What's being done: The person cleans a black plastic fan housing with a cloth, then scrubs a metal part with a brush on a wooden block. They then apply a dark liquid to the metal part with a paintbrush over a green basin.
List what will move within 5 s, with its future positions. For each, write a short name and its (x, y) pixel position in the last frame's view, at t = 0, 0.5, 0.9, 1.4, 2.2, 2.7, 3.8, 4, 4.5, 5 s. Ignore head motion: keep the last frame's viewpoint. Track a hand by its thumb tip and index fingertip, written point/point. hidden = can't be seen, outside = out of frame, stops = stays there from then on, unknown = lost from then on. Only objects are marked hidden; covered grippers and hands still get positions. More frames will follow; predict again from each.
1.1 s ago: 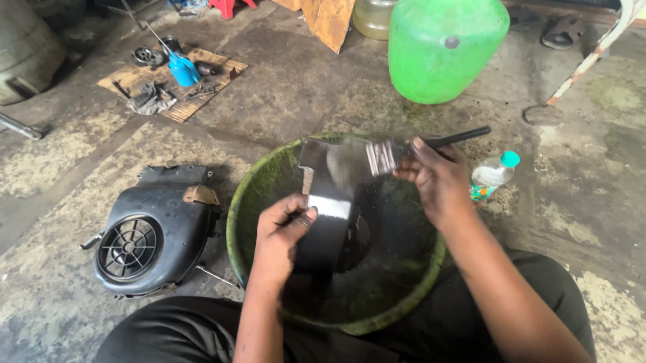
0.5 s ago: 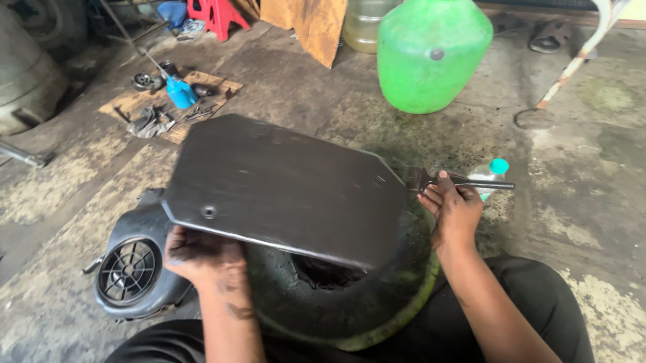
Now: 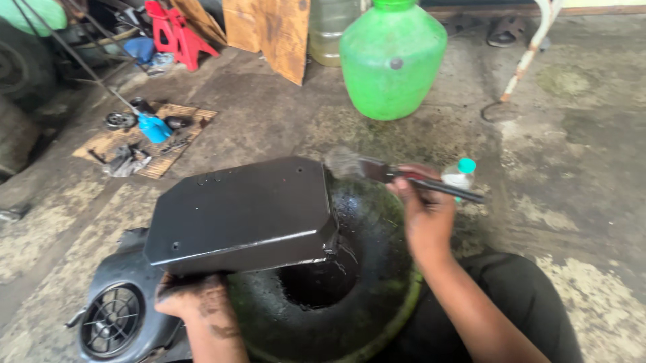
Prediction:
black box-shaped cover: (242, 217) (213, 215) (217, 226) (221, 221) (268, 245) (304, 238) (219, 235) (223, 224) (264, 236) (271, 239)
black-handled paintbrush: (392, 174) (413, 183) (387, 193) (384, 196) (385, 214) (416, 192) (336, 248) (335, 244) (348, 209) (358, 192)
left hand: (166, 270)/(168, 242) (141, 283)/(145, 252) (141, 285)/(145, 251) (140, 287)/(143, 253) (151, 284)/(171, 241) (162, 243)/(197, 228) (145, 212)/(154, 221) (137, 218)/(145, 226) (225, 214)/(220, 235) (250, 207)/(240, 220)
right hand: (400, 181)/(404, 171) (428, 185)/(425, 177) (403, 194)/(399, 190) (399, 200)/(396, 198) (371, 214)/(354, 220) (399, 190)/(381, 193) (333, 256)/(334, 247) (336, 250)/(338, 241) (357, 190)/(357, 186) (381, 182)/(381, 181)

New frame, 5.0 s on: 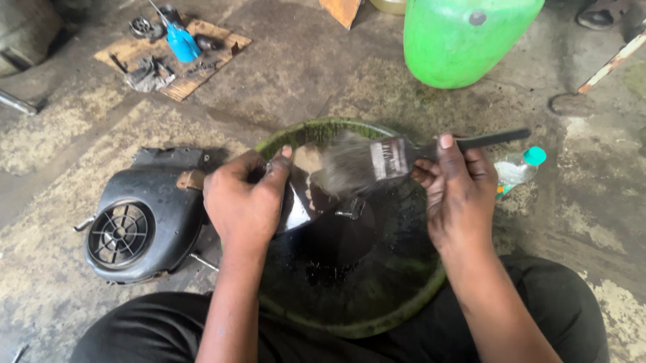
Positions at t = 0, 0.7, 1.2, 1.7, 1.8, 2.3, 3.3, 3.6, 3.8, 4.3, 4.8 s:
black box-shaped cover: (303, 192) (317, 197) (337, 198) (336, 194) (334, 199) (313, 189) (287, 184) (296, 176) stops
black-handled paintbrush: (412, 155) (408, 164) (420, 159) (424, 154) (424, 169) (421, 168) (393, 195) (363, 216) (368, 210) (348, 222) (325, 220)
left hand: (285, 149)/(270, 162) (311, 165)/(288, 168) (320, 157)/(302, 167) (317, 158)/(300, 169) (307, 164)/(294, 173) (257, 164)/(252, 186) (233, 158)/(229, 177) (225, 151)/(221, 176) stops
right hand: (446, 148)/(444, 147) (441, 163)/(435, 167) (449, 150)/(446, 156) (458, 160)/(455, 158) (452, 157)/(451, 158) (454, 168)/(452, 161) (397, 182)/(402, 180) (361, 214)/(364, 208) (365, 210)/(370, 205) (347, 226)/(353, 217) (320, 221)/(321, 213)

